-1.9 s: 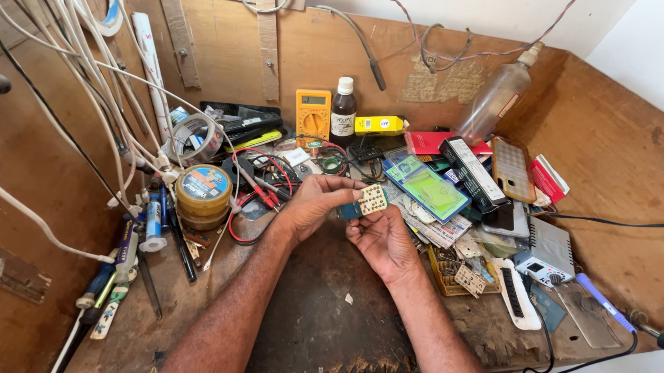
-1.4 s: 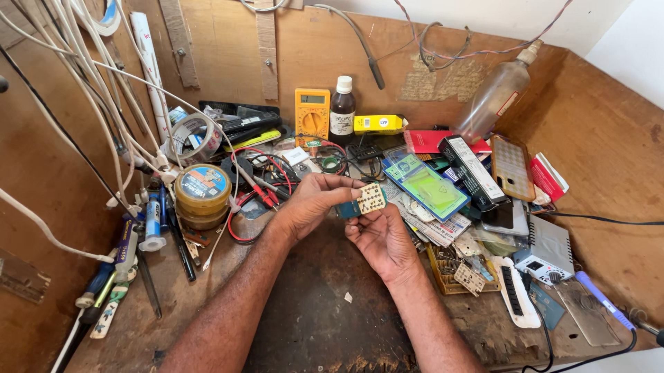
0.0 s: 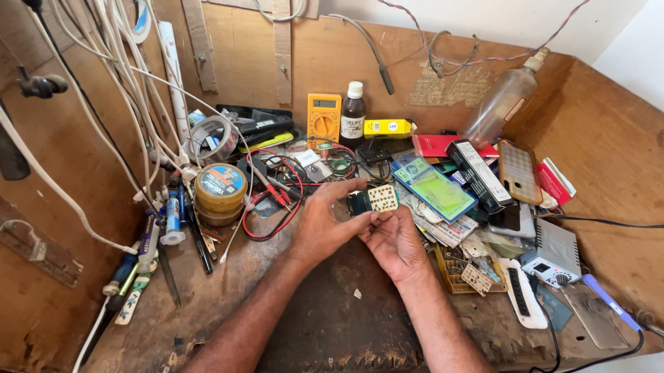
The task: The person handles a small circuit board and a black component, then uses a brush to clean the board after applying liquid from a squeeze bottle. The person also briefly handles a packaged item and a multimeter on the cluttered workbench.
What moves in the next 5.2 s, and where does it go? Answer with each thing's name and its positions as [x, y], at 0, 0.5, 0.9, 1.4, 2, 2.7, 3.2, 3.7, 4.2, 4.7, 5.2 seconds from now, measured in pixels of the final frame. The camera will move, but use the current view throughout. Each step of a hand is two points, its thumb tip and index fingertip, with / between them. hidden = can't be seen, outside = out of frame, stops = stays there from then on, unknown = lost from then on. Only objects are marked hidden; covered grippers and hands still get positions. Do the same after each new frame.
small blue circuit board with white keypad: [373, 200] [374, 203] [369, 203] [334, 193] [343, 221] [333, 224] stops
small black component with white label: hidden hidden hidden [376, 209] [394, 228] [373, 234] [374, 237] [375, 241] [368, 237] [362, 234] [370, 248]
left hand: [371, 217]/[361, 182] [368, 220]/[364, 187] [367, 219]/[360, 186] [343, 210]/[328, 190] [346, 226]/[338, 193] [359, 215]/[368, 208] [354, 220]/[364, 208] [367, 227]/[368, 212] [359, 218]/[362, 202] [339, 208]/[379, 202] [357, 212]/[392, 206]
right hand: [392, 202]/[380, 200] [392, 205]/[379, 200] [391, 207]/[386, 198] [386, 207]/[380, 198] [394, 234]/[392, 222] [402, 190]/[396, 204] [367, 188]/[391, 176] [396, 179]/[424, 164] [380, 186]/[403, 170] [412, 174]/[420, 162] [398, 181]/[419, 168]

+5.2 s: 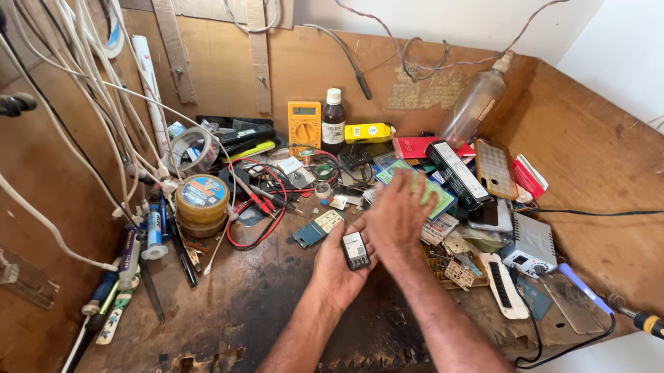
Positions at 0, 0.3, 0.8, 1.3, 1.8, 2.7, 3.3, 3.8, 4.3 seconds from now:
small black component with white label: [355, 250] hidden hidden hidden [463, 227] [428, 242] [431, 228] [403, 209] [396, 214]
small clear plastic pouch: hidden hidden hidden hidden hidden [402, 206] [383, 226] [377, 217] [370, 225]
left hand: [341, 215]/[375, 207] [349, 220]/[379, 215] [347, 223]/[368, 216] [380, 195]/[387, 202] [419, 183]/[395, 183] [403, 189]/[398, 197] [376, 222]/[370, 212] [363, 218]/[364, 215] [366, 221]/[371, 217]
right hand: [379, 183]/[398, 169] [365, 202]/[376, 177] [358, 193]/[373, 174] [400, 196]/[401, 197] [468, 214]/[460, 214] [429, 214]/[422, 225] [411, 228]/[411, 230] [412, 212]/[413, 196] [410, 208]/[411, 199]

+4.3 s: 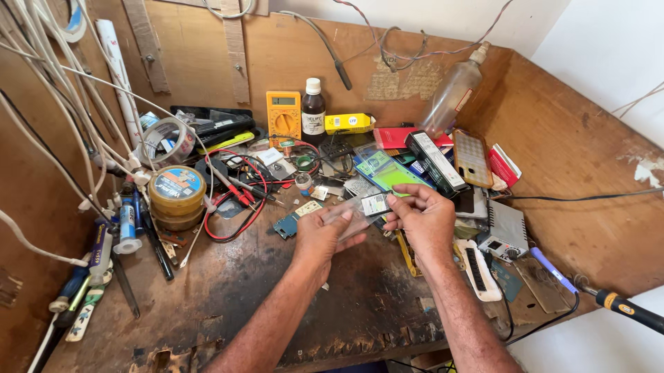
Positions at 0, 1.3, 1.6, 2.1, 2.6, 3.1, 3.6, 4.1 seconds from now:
small black component with white label: [377, 204] [359, 198] [364, 202] [366, 216] [366, 229] [366, 228] [361, 225] [370, 222]
small clear plastic pouch: [351, 216] [350, 204] [363, 209] [367, 207] [370, 224] [372, 224] [366, 221] [369, 218]
left hand: [347, 212]/[353, 207] [347, 199]/[353, 195] [351, 201]/[356, 194] [365, 208]/[366, 199] [364, 212]/[365, 206] [354, 211]/[361, 210] [359, 212]/[358, 211] [365, 213]/[362, 207]
right hand: [390, 197]/[391, 189] [379, 196]/[376, 199] [385, 187]/[382, 188] [388, 188]/[387, 184] [378, 213]/[378, 206] [378, 219]/[376, 210] [395, 213]/[386, 211] [378, 208]/[381, 206]

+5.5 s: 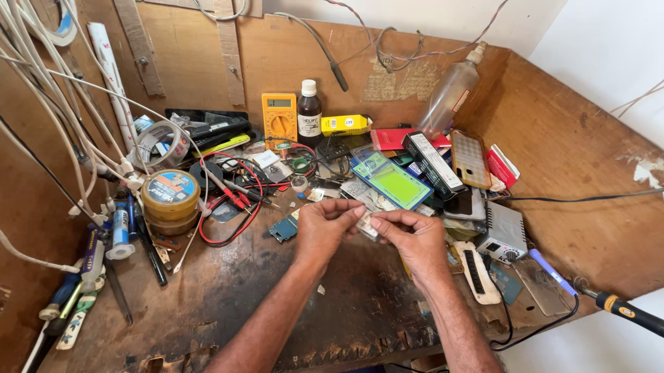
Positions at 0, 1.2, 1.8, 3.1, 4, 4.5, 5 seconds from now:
small black component with white label: [368, 225] [404, 217] [410, 219] [359, 212] [370, 198] [364, 198] [377, 182]
small clear plastic pouch: [368, 224] [404, 215] [411, 217] [359, 210] [362, 195] [367, 194] [376, 177]
green and blue Jio blister package: [392, 181] [397, 183] [364, 181] [303, 243] [328, 231] [343, 222] [329, 221]
left hand: [361, 211]/[360, 204] [382, 169]/[343, 172] [351, 156]/[346, 155] [342, 207]/[311, 209] [323, 194]/[327, 196] [323, 185]/[343, 185] [305, 178]/[354, 196]
right hand: [375, 224]/[376, 217] [404, 223]/[413, 217] [412, 223]/[424, 217] [376, 203]/[368, 203] [386, 194]/[383, 193] [385, 195]/[381, 195] [396, 176]/[394, 170]

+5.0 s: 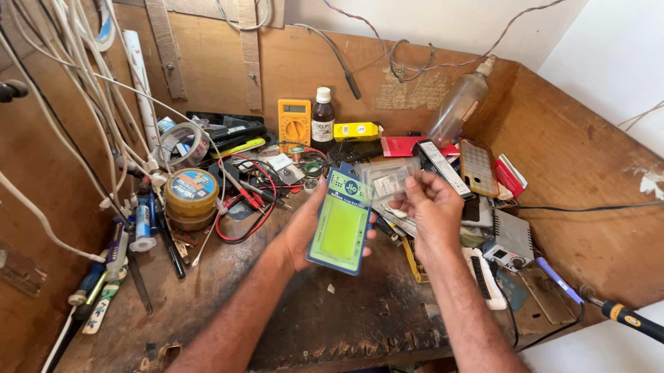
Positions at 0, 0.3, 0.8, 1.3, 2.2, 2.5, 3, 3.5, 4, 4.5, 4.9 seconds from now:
small black component with white label: [389, 185] [380, 189] [362, 206] [343, 232] [422, 176] [419, 174] [414, 180] stops
small clear plastic pouch: [388, 180] [378, 184] [361, 200] [344, 227] [420, 174] [418, 173] [413, 179] stops
green and blue Jio blister package: [341, 222] [342, 226] [341, 229] [340, 225] [414, 168] [413, 168] [409, 174] stops
left hand: [319, 179]/[366, 199] [328, 178]/[374, 203] [329, 182]/[371, 206] [324, 182]/[352, 200] [294, 206]/[293, 188] [298, 228]/[290, 203] [301, 240]/[290, 204] [298, 240]/[287, 205] [299, 224]/[289, 217] [281, 221]/[279, 220] [303, 240]/[291, 213]
right hand: [408, 180]/[405, 175] [394, 178]/[392, 165] [372, 195]/[371, 178] [341, 222]/[345, 203] [399, 185]/[435, 166] [397, 192]/[434, 165] [400, 196]/[436, 172] [352, 211]/[355, 199] [349, 226]/[350, 213] stops

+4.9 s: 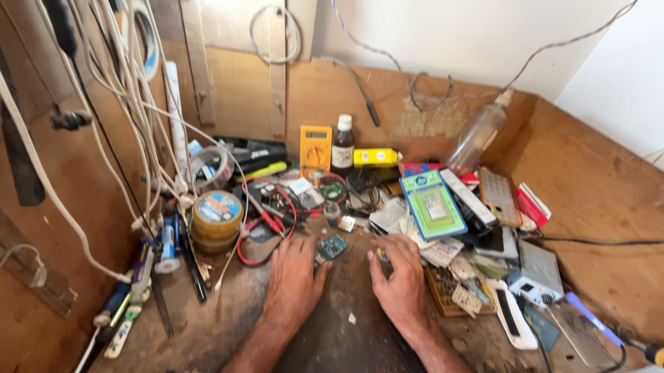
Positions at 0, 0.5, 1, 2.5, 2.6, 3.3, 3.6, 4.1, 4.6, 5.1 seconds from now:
translucent squeeze bottle with nozzle: [477, 136] [477, 136] [477, 136] [531, 134] [543, 132] [313, 230] [266, 224] [269, 226] [270, 230] [268, 242]
left hand: [326, 265]/[316, 237] [319, 264]/[317, 236] [332, 269]/[319, 229] [335, 267]/[313, 221] [336, 266]/[314, 223] [347, 242]/[307, 199] [298, 242]/[258, 197] [298, 236]/[254, 201] [294, 249]/[233, 206] [144, 353]/[132, 312]
right hand: [374, 255]/[377, 242] [371, 256]/[375, 245] [375, 256]/[380, 244] [517, 119]/[561, 131] [531, 118]/[590, 129] [307, 271]/[337, 212] [394, 239]/[399, 231] [371, 252]/[373, 248] [329, 270]/[331, 260] [313, 274]/[315, 262]

